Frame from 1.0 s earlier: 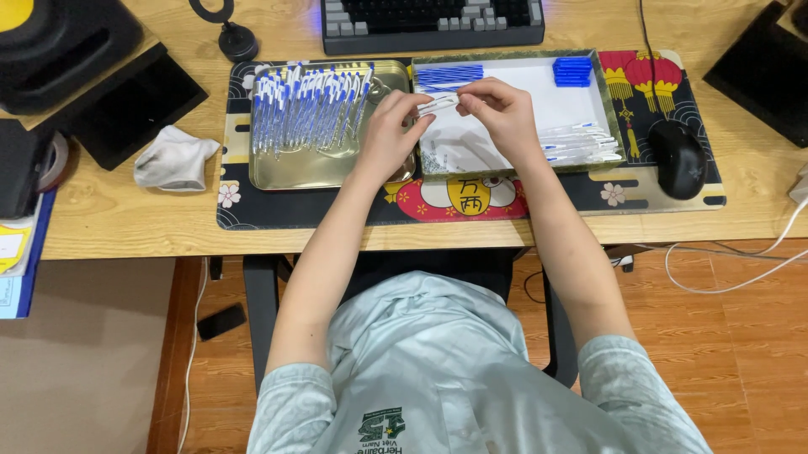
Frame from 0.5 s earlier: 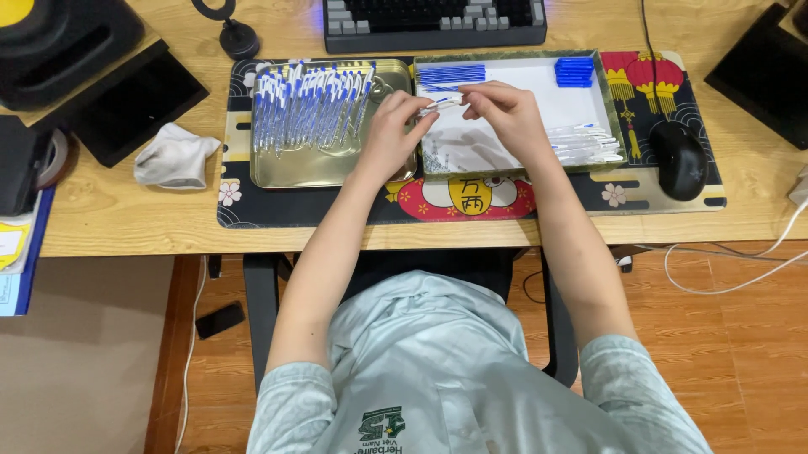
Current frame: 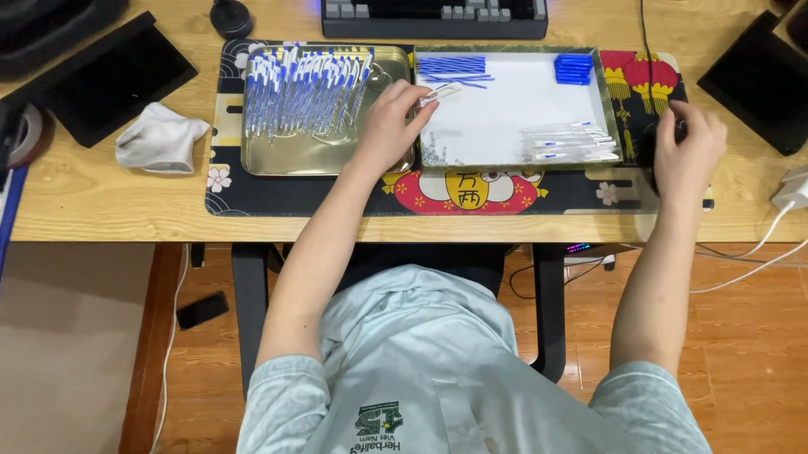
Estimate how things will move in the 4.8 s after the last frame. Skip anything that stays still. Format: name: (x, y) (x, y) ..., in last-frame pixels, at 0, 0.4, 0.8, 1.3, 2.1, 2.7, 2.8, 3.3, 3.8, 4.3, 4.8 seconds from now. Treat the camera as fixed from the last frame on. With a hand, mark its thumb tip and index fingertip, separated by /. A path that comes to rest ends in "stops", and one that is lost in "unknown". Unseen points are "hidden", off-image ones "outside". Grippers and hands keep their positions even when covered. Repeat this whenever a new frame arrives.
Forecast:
right hand: (671, 112)/(669, 105) (659, 142)/(685, 125) (658, 144)/(684, 126) (659, 145)/(683, 127) (658, 144)/(683, 127) (657, 145)/(684, 126) (658, 145)/(682, 126) (658, 145)/(683, 127) (658, 145)/(684, 126) (571, 137)/(569, 130) (565, 102)/(564, 98)

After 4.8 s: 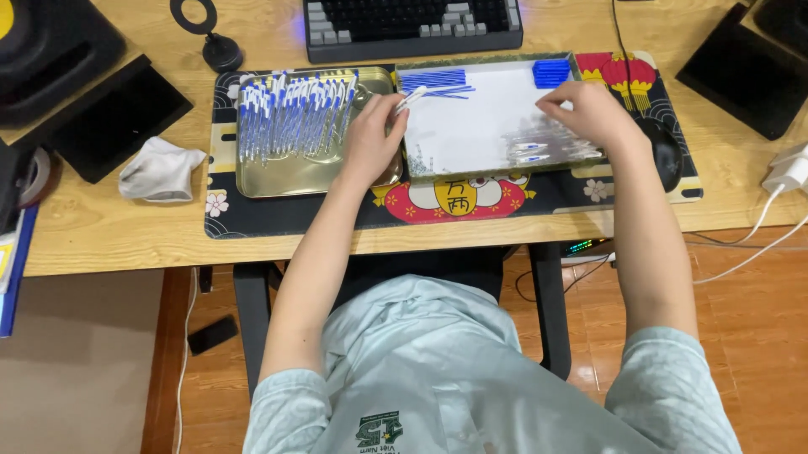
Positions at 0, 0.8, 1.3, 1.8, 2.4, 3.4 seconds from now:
thin blue pen refill: (442, 95) (435, 99) (431, 102) (440, 89) (451, 78) hidden
left hand: (406, 113)/(406, 97) (401, 109)/(403, 95) (400, 106)/(401, 107) (406, 111)/(402, 117) (409, 111)/(404, 111) (407, 107)/(404, 99)
right hand: (540, 107)/(540, 104) (445, 94)/(445, 92) (437, 100)/(432, 103) (447, 78)/(440, 87) (468, 62)/(458, 67) (415, 151)/(415, 143)

